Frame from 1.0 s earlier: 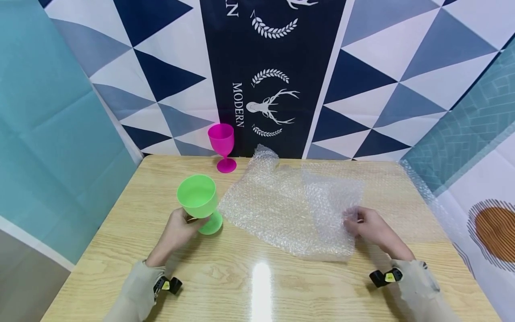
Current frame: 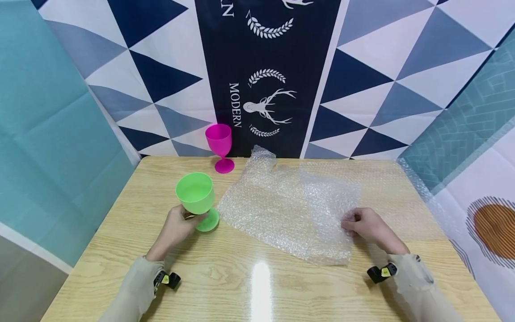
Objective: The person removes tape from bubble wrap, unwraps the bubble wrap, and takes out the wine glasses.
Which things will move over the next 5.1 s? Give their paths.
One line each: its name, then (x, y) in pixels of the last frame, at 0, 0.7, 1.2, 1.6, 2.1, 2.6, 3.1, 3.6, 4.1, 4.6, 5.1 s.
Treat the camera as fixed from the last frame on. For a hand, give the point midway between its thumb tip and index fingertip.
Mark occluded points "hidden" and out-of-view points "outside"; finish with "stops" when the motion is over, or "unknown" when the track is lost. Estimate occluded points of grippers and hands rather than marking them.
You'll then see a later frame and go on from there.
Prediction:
green plastic wine glass: (199, 200) (198, 200) (199, 199) (199, 199) (197, 196) (196, 195) (192, 191) (193, 189) (192, 183) (192, 180) (190, 178)
left hand: (213, 211) (213, 210) (213, 210) (213, 210) (212, 207) (211, 205) (207, 202) (208, 199) (207, 193) stops
right hand: (351, 224) (355, 223) (360, 209) (351, 214) (345, 221) (342, 225) stops

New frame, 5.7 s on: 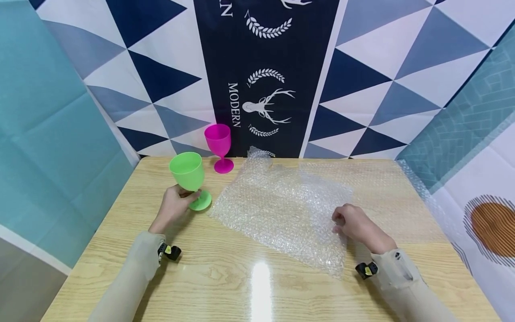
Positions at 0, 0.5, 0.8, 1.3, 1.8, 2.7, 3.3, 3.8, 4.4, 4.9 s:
green plastic wine glass: (190, 180) (191, 177) (190, 174) (189, 170) (188, 170) (189, 171) (189, 171) (187, 170) stops
left hand: (206, 191) (206, 188) (205, 186) (204, 182) (203, 180) (204, 183) (204, 183) (202, 180) stops

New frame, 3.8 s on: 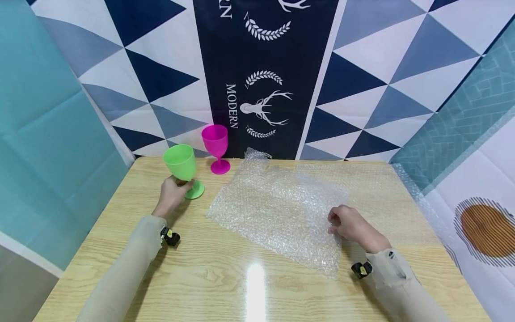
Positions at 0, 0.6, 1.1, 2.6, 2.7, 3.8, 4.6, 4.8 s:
green plastic wine glass: (183, 170) (184, 169) (185, 167) (182, 162) (182, 162) (183, 159) stops
left hand: (199, 181) (199, 179) (200, 177) (197, 172) (197, 172) (197, 169) stops

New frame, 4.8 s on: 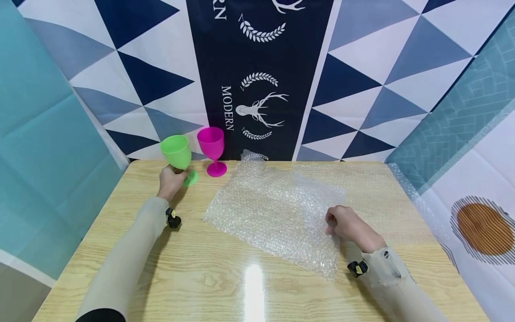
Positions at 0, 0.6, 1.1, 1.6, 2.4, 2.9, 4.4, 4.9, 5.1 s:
green plastic wine glass: (179, 159) (181, 158) (182, 156) (185, 156) (186, 154) stops
left hand: (195, 169) (195, 167) (197, 167) (200, 166) (201, 165) (202, 164) (200, 164) (200, 172) (205, 177)

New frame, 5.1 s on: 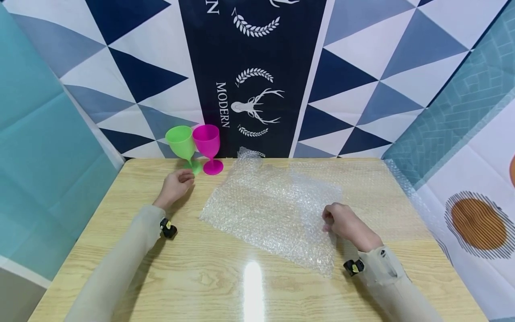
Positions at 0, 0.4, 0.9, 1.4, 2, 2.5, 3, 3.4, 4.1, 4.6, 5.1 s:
clear bubble wrap sheet: (273, 209) (273, 209) (273, 209) (273, 210) (276, 213) (274, 214) (273, 213) (274, 213) (275, 212) (282, 206) (295, 196)
left hand: (201, 176) (209, 180) (222, 193) (224, 202) (224, 210) (222, 214) (221, 215) (221, 218) (222, 215) (227, 208) (238, 202)
right hand: (331, 224) (332, 224) (331, 224) (336, 221) (350, 234) (342, 229) (340, 222) (342, 223) (345, 224) (356, 213) (369, 202)

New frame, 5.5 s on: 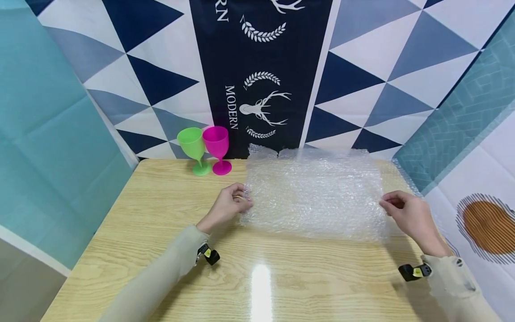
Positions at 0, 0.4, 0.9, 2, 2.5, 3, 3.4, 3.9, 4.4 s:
clear bubble wrap sheet: (313, 193) (328, 191) (337, 190) (354, 192) (362, 195) (363, 193) (362, 196) stops
left hand: (259, 199) (275, 195) (283, 195) (302, 204) (309, 205) (313, 201) (314, 200) (313, 201) (313, 204)
right hand: (391, 201) (404, 200) (412, 199) (430, 199) (439, 201) (441, 202) (439, 201) (434, 201) (432, 201)

